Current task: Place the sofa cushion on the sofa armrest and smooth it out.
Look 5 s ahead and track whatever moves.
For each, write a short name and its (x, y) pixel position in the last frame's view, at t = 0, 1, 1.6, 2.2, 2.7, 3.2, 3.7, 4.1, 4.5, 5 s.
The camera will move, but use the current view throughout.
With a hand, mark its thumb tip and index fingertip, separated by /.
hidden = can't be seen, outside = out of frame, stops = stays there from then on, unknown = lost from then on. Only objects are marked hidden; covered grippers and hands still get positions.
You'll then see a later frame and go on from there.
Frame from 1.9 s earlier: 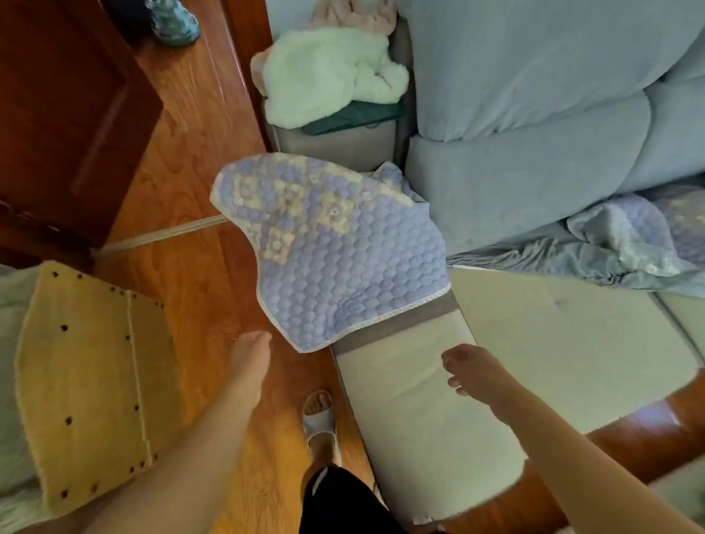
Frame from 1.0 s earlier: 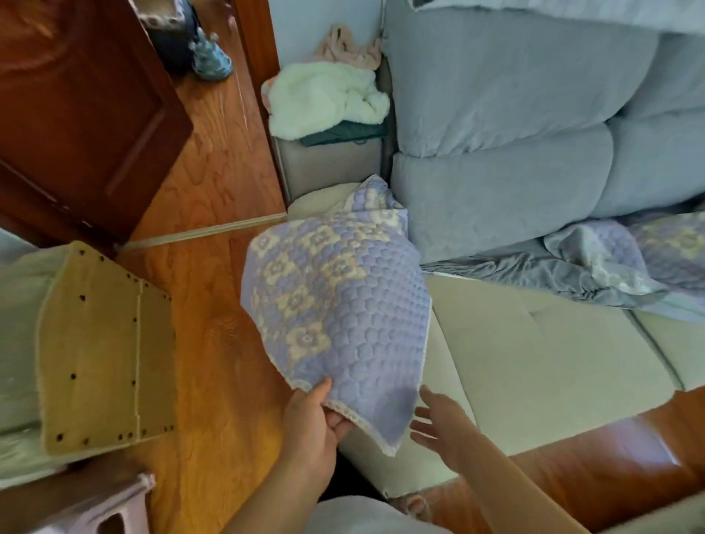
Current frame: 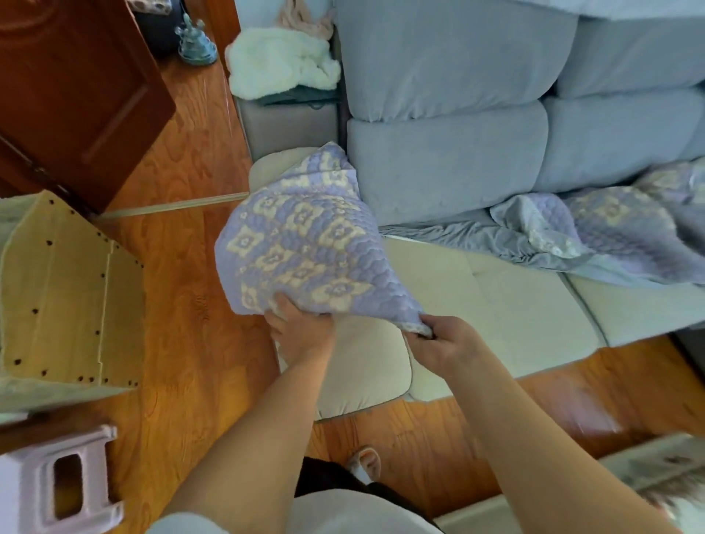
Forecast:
purple floral quilted armrest cover: (314, 248) (345, 305) (323, 277) (322, 259) (315, 247) (277, 216) (309, 247) (319, 255) (320, 264) (334, 298)
left hand: (328, 303)/(281, 291) (281, 406)/(284, 408) (222, 261)/(228, 266) (294, 213)/(294, 214) (293, 216)/(301, 230) (156, 113)/(153, 126) (220, 186)/(223, 168) (258, 257)/(279, 244) (276, 299)/(272, 294) (282, 396)/(276, 408)
right hand: (411, 317)/(399, 303) (461, 393)/(464, 405) (346, 314)/(342, 316) (278, 286)/(308, 292) (297, 284)/(332, 287) (288, 299)/(291, 297) (267, 322)/(266, 323) (310, 369)/(323, 370) (371, 396)/(372, 405) (389, 446)/(385, 447)

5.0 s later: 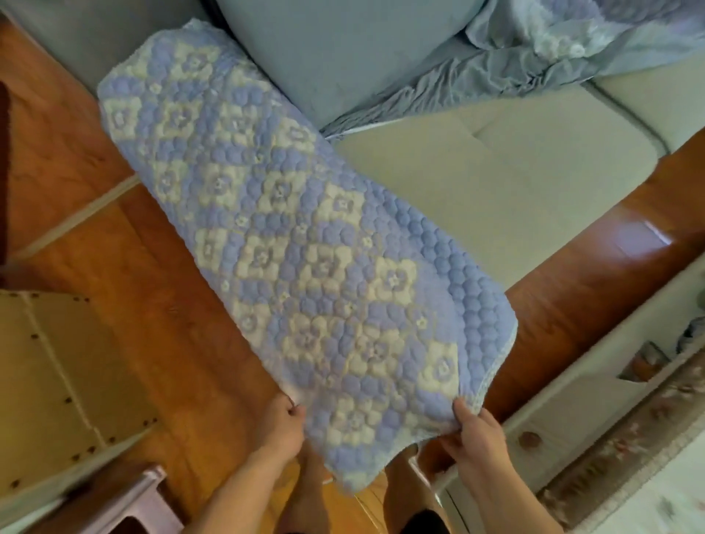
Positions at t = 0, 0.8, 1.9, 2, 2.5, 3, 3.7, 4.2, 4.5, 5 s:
purple floral quilted armrest cover: (308, 248) (278, 229) (242, 182) (245, 187) (247, 190) (273, 193) (322, 235) (314, 249) (320, 253) (290, 221)
left hand: (299, 399)/(296, 418) (138, 239)/(147, 240) (159, 88)/(142, 64) (157, 83)/(149, 68) (128, 99)/(112, 92) (263, 202)/(276, 175) (396, 207)/(382, 210) (390, 221)/(367, 222) (388, 235)/(367, 232) (416, 235)/(391, 242)
right hand: (455, 402)/(450, 403) (321, 211)/(324, 189) (266, 168)/(269, 142) (269, 170)/(272, 143) (285, 174)/(314, 148) (397, 216)/(421, 214) (467, 296)/(475, 309) (443, 333)/(447, 340) (454, 309)/(450, 310) (441, 325)/(437, 331)

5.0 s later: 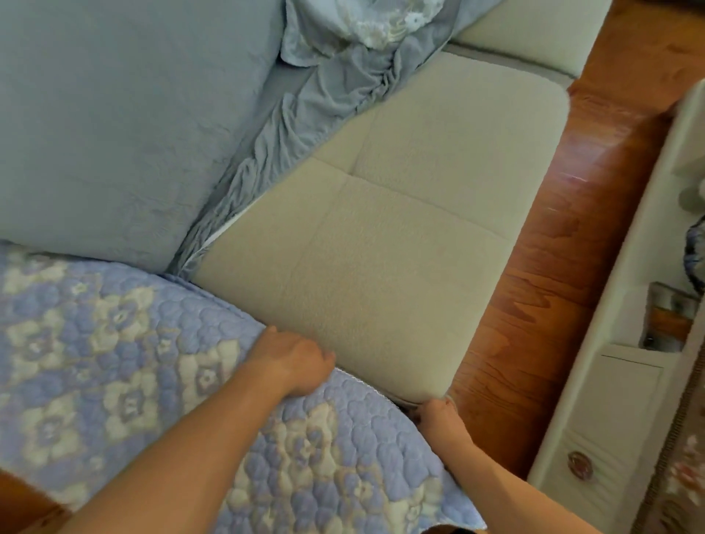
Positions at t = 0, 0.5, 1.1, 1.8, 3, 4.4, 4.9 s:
purple floral quilted armrest cover: (182, 396) (189, 408) (198, 406) stops
gray fitted seat cover: (297, 127) (297, 127) (297, 127) hidden (398, 228) (365, 193) (320, 191)
left hand: (331, 349)/(313, 356) (336, 360)/(331, 336) (342, 273)/(308, 260) (377, 284)/(334, 269) (401, 407)/(397, 429) (392, 287)/(351, 285) (408, 360)/(387, 388)
right hand: (417, 421)/(416, 430) (480, 340)/(473, 343) (412, 137)/(392, 133) unknown

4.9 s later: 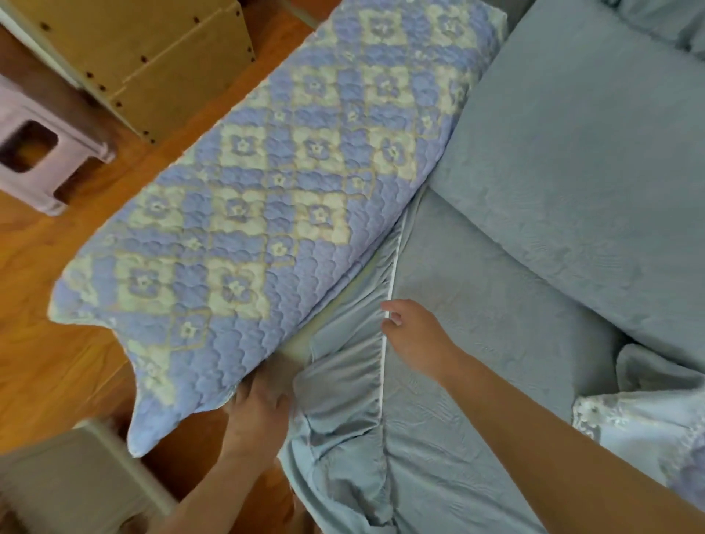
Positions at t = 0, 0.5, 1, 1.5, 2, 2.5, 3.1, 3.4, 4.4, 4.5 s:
gray fitted seat cover: (474, 352) (479, 296) stops
long gray lumbar cushion: (584, 176) (584, 176) (670, 207) (680, 217) (669, 204) (612, 319) outside hidden hidden hidden
left hand: (283, 394)/(264, 363) (320, 371)/(312, 341) (402, 291)/(401, 270) (548, 35)/(506, 51) (544, 52)/(519, 78) (443, 330)/(405, 330) (646, 296)/(595, 321) unknown
right hand: (384, 318)/(381, 301) (539, 216)/(559, 179) (689, 117)/outside (696, 125)/outside outside outside outside unknown

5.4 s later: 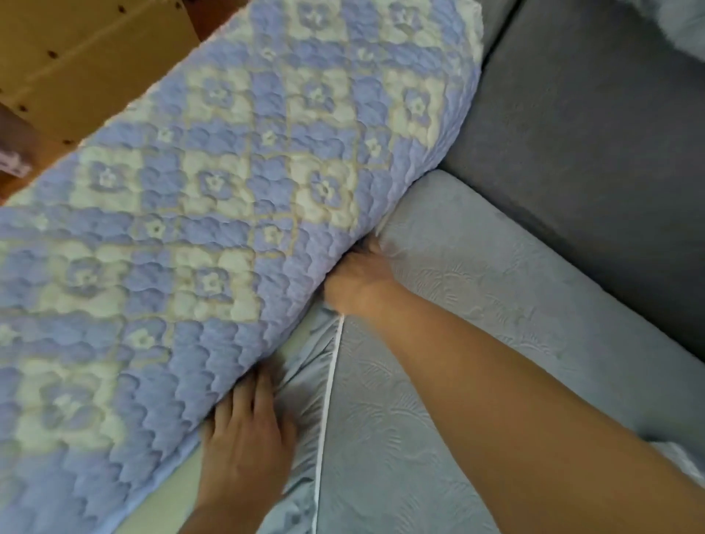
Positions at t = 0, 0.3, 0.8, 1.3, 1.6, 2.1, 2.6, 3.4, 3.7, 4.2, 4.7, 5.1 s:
purple floral quilted armrest cover: (220, 209) (220, 209) (220, 209) (220, 209) (220, 209) (220, 209) (184, 241) (188, 250) (170, 268) (174, 262) (168, 278) (157, 279)
left hand: (281, 419)/(256, 383) (223, 469)/(173, 449) (147, 506)/(110, 498) (153, 488)/(131, 469) (143, 497)/(150, 489) outside (154, 497)/(162, 511) (161, 469)/(158, 453) (171, 495)/(180, 506) (125, 482)/(132, 473) (99, 515)/(107, 494) (133, 480)/(143, 466)
right hand: (316, 273)/(312, 232) (304, 343)/(296, 323) (265, 410)/(266, 377) (225, 384)/(222, 340) (219, 396)/(229, 349) (238, 426)/(270, 389) (222, 416)/(258, 382) (216, 412)/(251, 392) (213, 429)/(249, 388) (220, 420)/(258, 397) (221, 417)/(254, 390) (215, 416)/(243, 376)

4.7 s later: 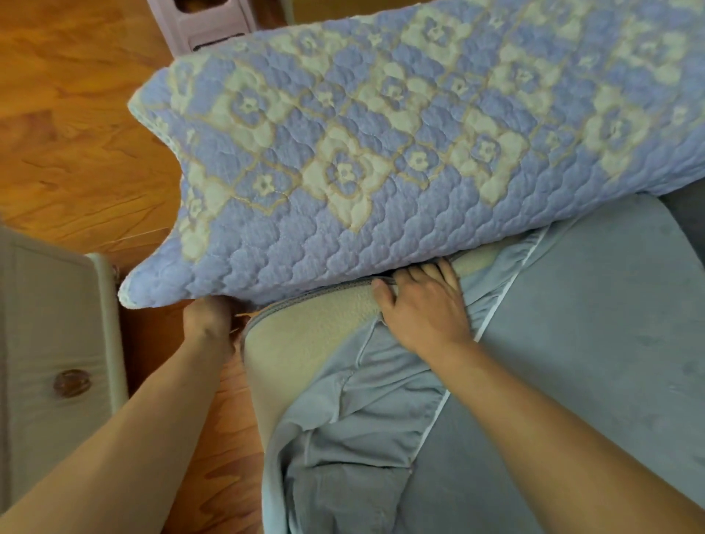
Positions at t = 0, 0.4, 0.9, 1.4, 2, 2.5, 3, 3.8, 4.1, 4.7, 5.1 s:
purple floral quilted armrest cover: (430, 138) (415, 136) (473, 108) (438, 71) (446, 88) (475, 53) outside outside outside outside (664, 4)
left hand: (231, 305)/(242, 294) (262, 298)/(269, 295) (202, 398)/(214, 388) (138, 70)/(171, 109) (196, 74)/(208, 89) outside/(329, 60) outside outside outside outside outside
right hand: (382, 281)/(400, 285) (377, 278)/(393, 269) (383, 353)/(388, 317) (349, 63)/(378, 44) (377, 38)/(415, 44) (417, 29)/(419, 43) outside outside outside outside outside

